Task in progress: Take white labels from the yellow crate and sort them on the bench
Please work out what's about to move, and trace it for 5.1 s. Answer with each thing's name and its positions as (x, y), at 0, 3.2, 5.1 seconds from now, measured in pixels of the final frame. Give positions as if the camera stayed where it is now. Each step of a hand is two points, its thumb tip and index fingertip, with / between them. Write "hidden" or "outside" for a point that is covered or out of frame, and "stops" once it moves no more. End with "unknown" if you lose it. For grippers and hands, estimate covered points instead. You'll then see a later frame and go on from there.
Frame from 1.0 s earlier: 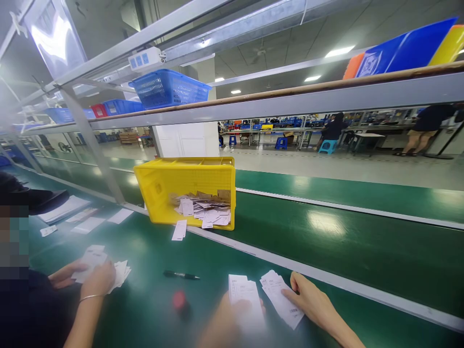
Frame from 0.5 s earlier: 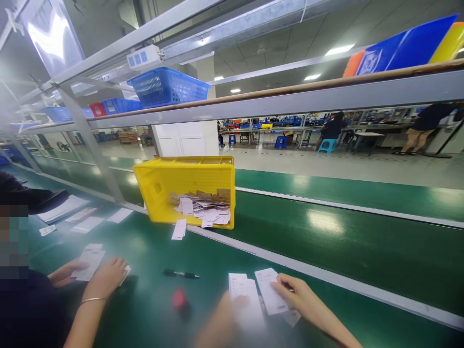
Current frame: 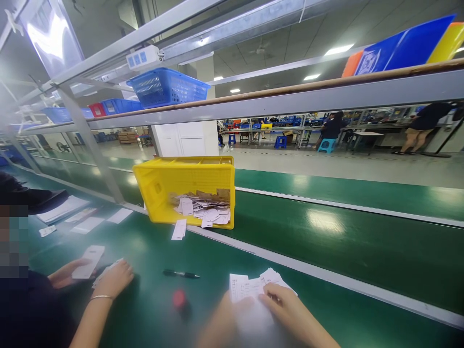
right hand: (262, 289)/(274, 304) (275, 290)/(278, 277) (278, 281)/(290, 288)

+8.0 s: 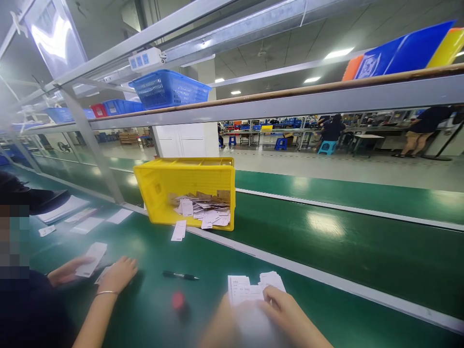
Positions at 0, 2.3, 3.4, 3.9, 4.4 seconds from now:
stack of white labels: hidden (246, 302) hidden hidden (241, 292)
right hand: (261, 294)/(271, 307) (265, 286)/(271, 294) (261, 299)/(273, 311) (263, 296)/(277, 312) (277, 280)/(289, 297)

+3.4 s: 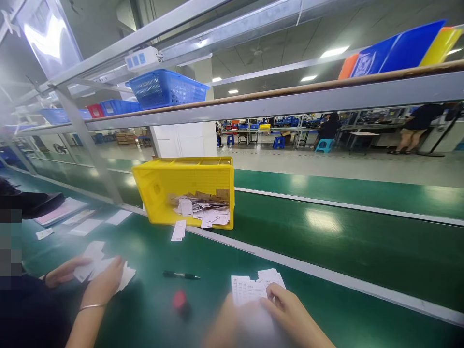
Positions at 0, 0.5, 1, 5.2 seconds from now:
stack of white labels: hidden hidden (241, 290) (249, 305)
right hand: (261, 297)/(273, 308) (263, 293)/(277, 308) (277, 277)/(289, 294) (264, 293)/(275, 307)

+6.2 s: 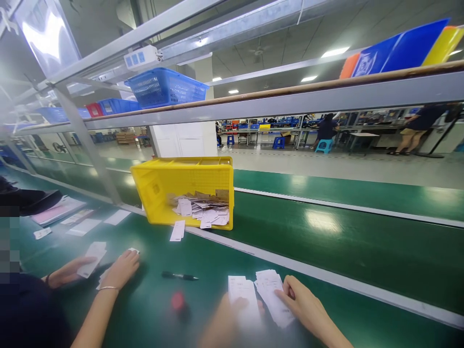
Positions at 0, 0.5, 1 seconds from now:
white label: (276, 298) (269, 298) (256, 307)
left hand: (134, 264)/(134, 265) (126, 266)/(131, 266) (145, 269)/(138, 271)
right hand: (277, 287)/(289, 294) (271, 286)/(283, 301) (260, 294)/(273, 310)

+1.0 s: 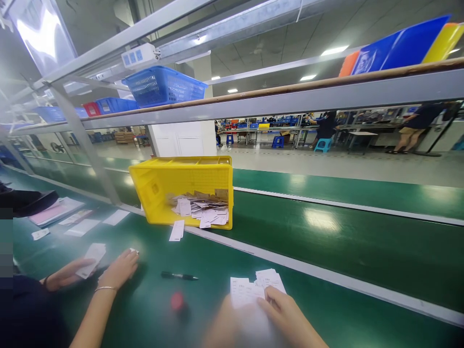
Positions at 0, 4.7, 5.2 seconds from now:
stack of white labels: (247, 304) hidden outside
left hand: (144, 269)/(137, 271) (135, 267)/(124, 285) (112, 287)/(122, 271)

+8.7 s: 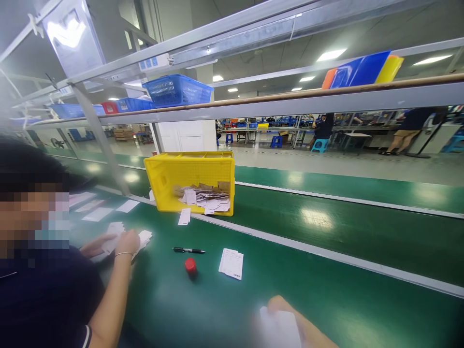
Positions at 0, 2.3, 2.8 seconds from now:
stack of white labels: (279, 329) (281, 287) (277, 274)
left hand: (152, 243)/(147, 252) (266, 308)/(261, 304) (282, 286)/(269, 267)

